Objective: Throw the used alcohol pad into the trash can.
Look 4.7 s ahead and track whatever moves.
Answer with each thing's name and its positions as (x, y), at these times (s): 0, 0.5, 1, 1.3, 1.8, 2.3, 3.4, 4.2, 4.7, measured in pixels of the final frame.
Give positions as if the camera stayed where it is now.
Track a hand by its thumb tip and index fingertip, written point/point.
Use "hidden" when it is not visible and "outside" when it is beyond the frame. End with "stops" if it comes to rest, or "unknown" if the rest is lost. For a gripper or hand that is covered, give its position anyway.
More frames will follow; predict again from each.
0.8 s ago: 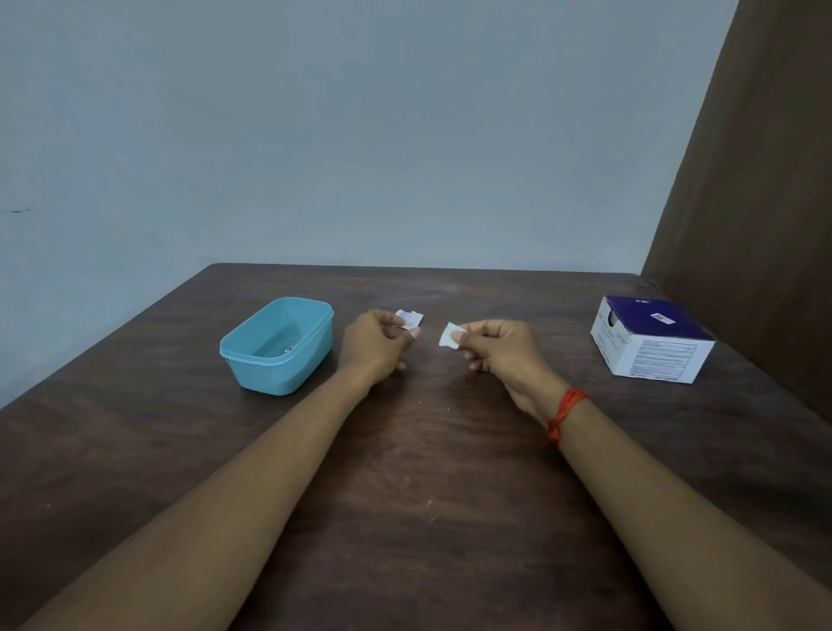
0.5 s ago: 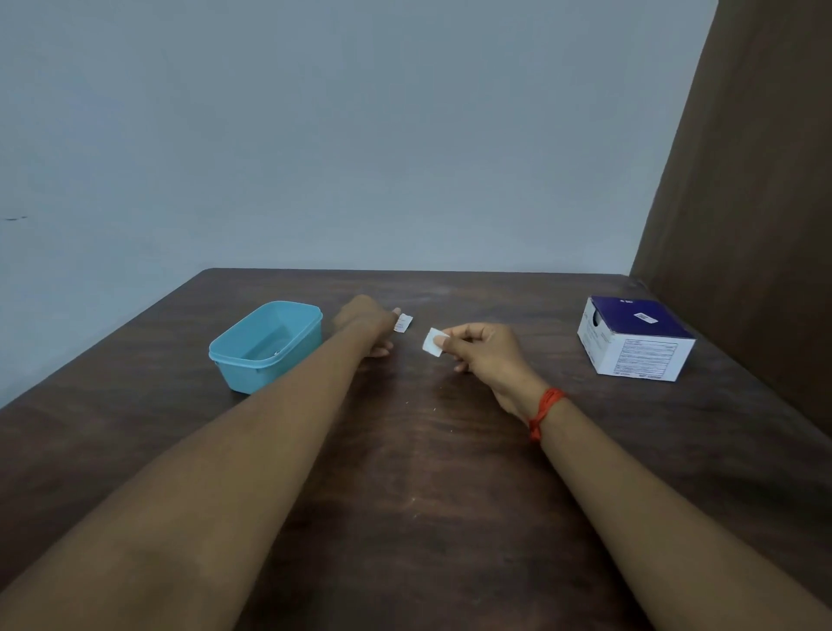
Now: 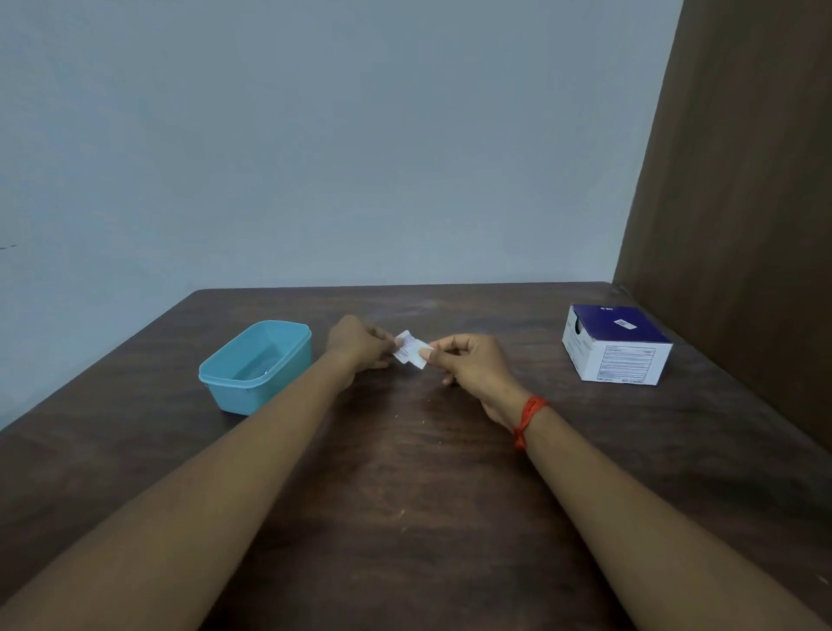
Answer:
white printed pad wrapper: (404, 345) (417, 352) (420, 357) (419, 350) (418, 354) (425, 358) (418, 343) (421, 352) (417, 343)
left hand: (400, 344)/(393, 348) (412, 355)/(412, 347) (414, 358)/(416, 349) (413, 356)/(414, 346) (405, 358)/(413, 349) (413, 357)/(414, 349) (414, 352)/(410, 339) (408, 348)/(416, 346) (411, 349)/(409, 333)

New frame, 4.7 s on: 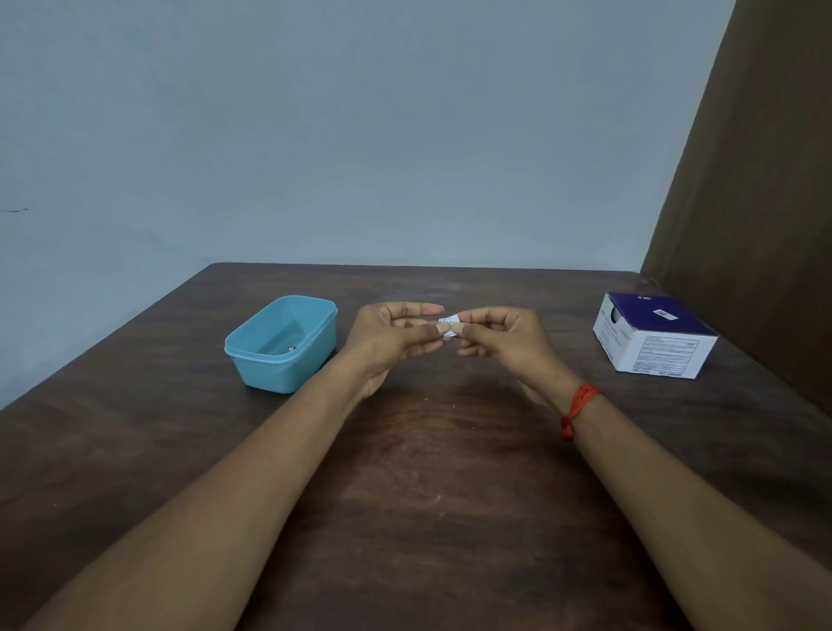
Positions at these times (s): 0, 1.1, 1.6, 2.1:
white alcohol pad: (450, 325) (476, 342) outside outside
white printed pad wrapper: (450, 325) (476, 342) outside outside
left hand: (444, 332)/(441, 315) (465, 345)/(464, 347) outside outside
right hand: (457, 329)/(456, 321) (487, 354)/(491, 348) outside outside

